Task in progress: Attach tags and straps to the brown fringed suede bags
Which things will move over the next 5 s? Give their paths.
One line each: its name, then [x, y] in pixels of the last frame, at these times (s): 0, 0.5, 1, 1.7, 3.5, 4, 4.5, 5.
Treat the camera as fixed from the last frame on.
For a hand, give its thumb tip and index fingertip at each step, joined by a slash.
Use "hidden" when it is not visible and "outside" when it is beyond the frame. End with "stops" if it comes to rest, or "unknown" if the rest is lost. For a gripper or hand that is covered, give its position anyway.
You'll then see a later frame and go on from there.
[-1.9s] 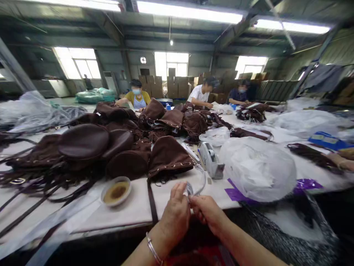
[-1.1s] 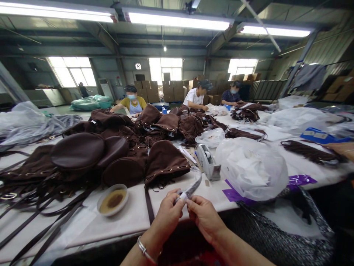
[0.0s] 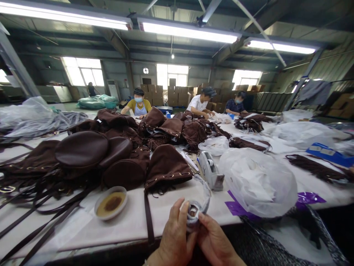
coiled strap in plastic sleeve: [193, 214] [176, 209] [194, 190] stops
brown strap with metal buckle: [149, 218] [149, 218] [144, 234] [147, 245] hidden hidden hidden [159, 209]
clear plastic sleeve: hidden hidden hidden hidden hidden hidden [229, 178] [170, 236]
left hand: [189, 228]/[189, 203] [154, 232]/[157, 217] [159, 251]/[158, 254] [153, 249]/[165, 233] unknown
right hand: [198, 211]/[191, 211] [187, 225]/[176, 220] [180, 222]/[171, 219] [158, 235]/[158, 225] unknown

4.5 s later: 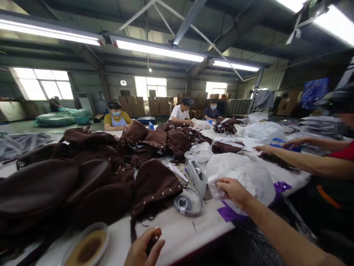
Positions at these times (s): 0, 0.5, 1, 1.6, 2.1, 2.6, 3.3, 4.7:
brown strap with metal buckle: hidden [151, 244] [161, 251] [162, 250] [162, 252] [164, 252] [166, 258] [169, 258]
clear plastic sleeve: [217, 185] outside outside [175, 253] [172, 259] [170, 261] [174, 265] [179, 261]
right hand: [216, 184]/[214, 186] outside [167, 239]/[169, 249] [177, 247]/[180, 254] [175, 252]/[178, 261] [175, 254]/[177, 263] [177, 253]/[177, 262] [179, 253]/[180, 259]

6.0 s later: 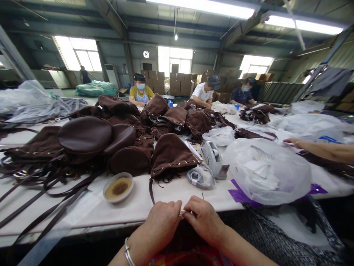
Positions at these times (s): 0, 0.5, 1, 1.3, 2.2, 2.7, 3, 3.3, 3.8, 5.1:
brown strap with metal buckle: [182, 214] [176, 211] [178, 200] [180, 201] [171, 202] [173, 196] [165, 194] [165, 195] [172, 200] [160, 217]
clear plastic sleeve: [187, 216] [194, 223] [179, 208] [184, 205] [179, 205] [176, 197] [172, 196] [167, 195] [172, 200] [160, 217]
left hand: [178, 214]/[182, 209] [170, 214]/[172, 211] [176, 200]/[172, 205] [179, 203]/[176, 208] [166, 204]/[171, 194] [169, 195]/[168, 201] [158, 196]/[163, 192] [167, 199]/[167, 198] [152, 191]/[155, 193] [151, 184]/[154, 186]
right hand: [186, 213]/[186, 217] [188, 214]/[185, 218] [183, 206]/[180, 204] [182, 197]/[184, 207] [181, 208]/[180, 213] [174, 199]/[177, 204] [172, 196]/[172, 200] [168, 188]/[167, 196] [187, 207]/[185, 198] [170, 192]/[171, 194]

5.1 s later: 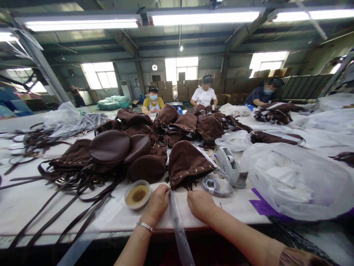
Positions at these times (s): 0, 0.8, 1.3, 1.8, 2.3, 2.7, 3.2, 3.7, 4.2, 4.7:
brown strap with metal buckle: [178, 225] [174, 216] [172, 211] [170, 211] [170, 211] [170, 210] [169, 212] [177, 208] [191, 205] [190, 202]
clear plastic sleeve: [178, 225] [174, 216] [172, 211] [170, 211] [170, 211] [170, 210] [169, 212] [177, 208] [191, 205] [190, 202]
left hand: [168, 191]/[170, 194] [171, 188]/[172, 193] [168, 186]/[169, 189] [170, 190]/[171, 194] [169, 193]/[174, 184] [170, 189]/[171, 192] [173, 188]/[176, 191] [170, 187]/[173, 182] [182, 210]/[185, 205] [187, 219]/[192, 223]
right hand: [187, 200]/[188, 202] [179, 242]/[177, 224] [178, 233]/[174, 215] [175, 236]/[169, 219] [175, 235]/[170, 220] [174, 236]/[170, 218] [174, 236]/[169, 221] [186, 217]/[183, 200] [204, 203]/[204, 211] [193, 205]/[197, 207]

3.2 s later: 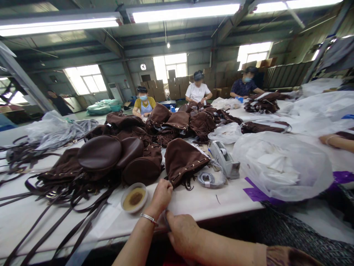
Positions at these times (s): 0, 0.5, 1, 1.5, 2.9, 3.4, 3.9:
brown strap with metal buckle: [166, 211] [174, 206] [188, 201] [187, 199] [182, 208] [183, 206] [184, 198]
clear plastic sleeve: [166, 211] [174, 206] [188, 201] [187, 199] [182, 208] [183, 206] [184, 198]
left hand: [170, 187]/[172, 190] [166, 187]/[168, 181] [179, 208]/[182, 202] [184, 215]/[190, 219] [171, 204]/[175, 202] [178, 202]/[181, 202] [177, 202]/[180, 203]
right hand: [172, 234]/[167, 220] [183, 214]/[179, 198] [199, 198]/[200, 205] [190, 201]/[194, 202] [186, 203]/[179, 199] [185, 199]/[179, 195] [188, 196]/[186, 198]

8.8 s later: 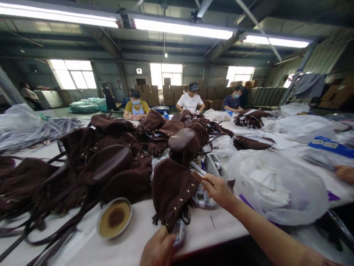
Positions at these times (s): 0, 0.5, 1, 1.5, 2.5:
brown strap with metal buckle: [179, 233] [174, 211] [189, 219] [198, 228] [196, 236]
clear plastic sleeve: [179, 233] [174, 211] [189, 219] [198, 228] [196, 236]
brown fringed suede bag: [171, 191] [181, 187] [184, 189] [179, 196] [176, 193]
strip of brown tape: [197, 177] [191, 216] [181, 215] [203, 259] [206, 258]
left hand: [175, 244]/[178, 245] [176, 217]/[174, 222] [190, 229]/[187, 239] [193, 237]/[194, 244] [190, 239]/[194, 244]
right hand: [203, 182]/[200, 185] [200, 221]/[200, 232] [193, 231]/[188, 237] [198, 234]/[193, 234] [195, 235]/[193, 235]

